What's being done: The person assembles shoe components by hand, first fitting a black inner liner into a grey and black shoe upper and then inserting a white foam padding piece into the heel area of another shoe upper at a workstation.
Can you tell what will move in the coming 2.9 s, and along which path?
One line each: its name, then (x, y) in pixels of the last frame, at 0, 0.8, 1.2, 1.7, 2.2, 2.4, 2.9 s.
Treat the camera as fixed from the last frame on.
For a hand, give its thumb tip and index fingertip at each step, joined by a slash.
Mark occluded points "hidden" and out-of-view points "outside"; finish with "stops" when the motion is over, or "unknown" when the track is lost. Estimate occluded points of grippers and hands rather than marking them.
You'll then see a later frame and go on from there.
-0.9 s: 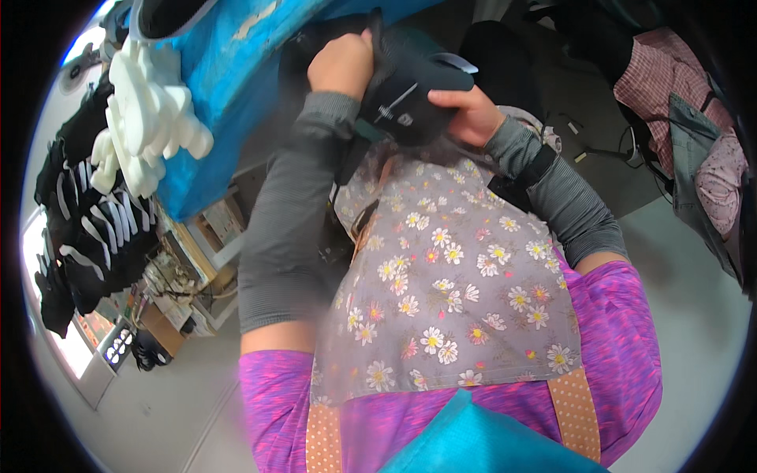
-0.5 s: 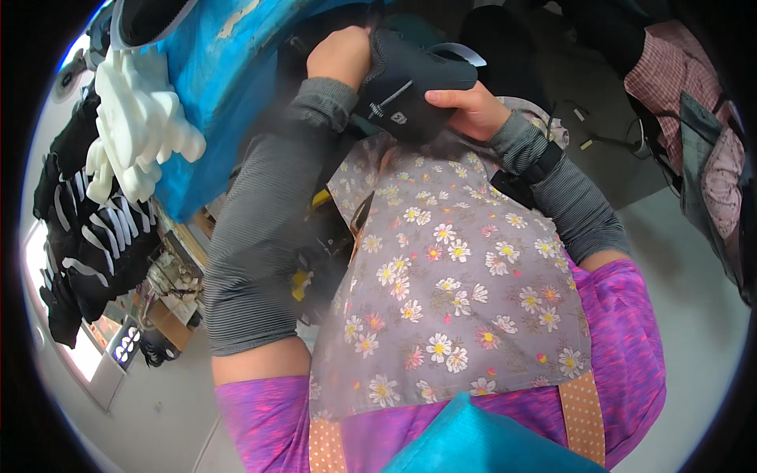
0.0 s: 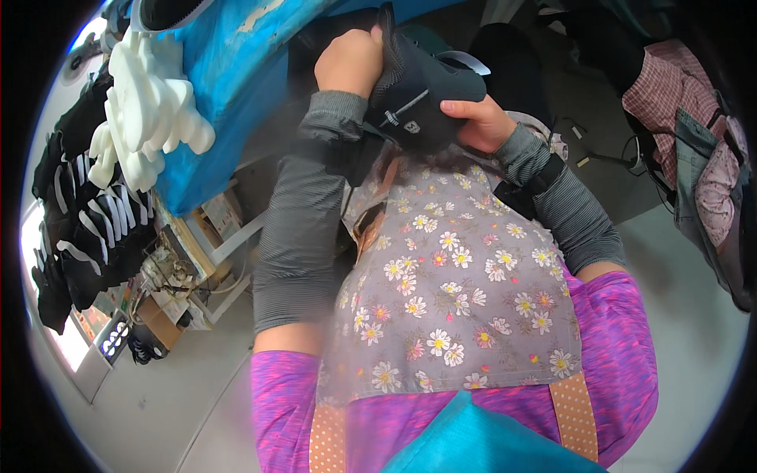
left hand: (381, 29)/(368, 50) (380, 36)/(371, 50) (396, 51)/(386, 55) (389, 37)/(383, 48) (398, 46)/(393, 52) (390, 35)/(386, 47) (400, 49)/(393, 54)

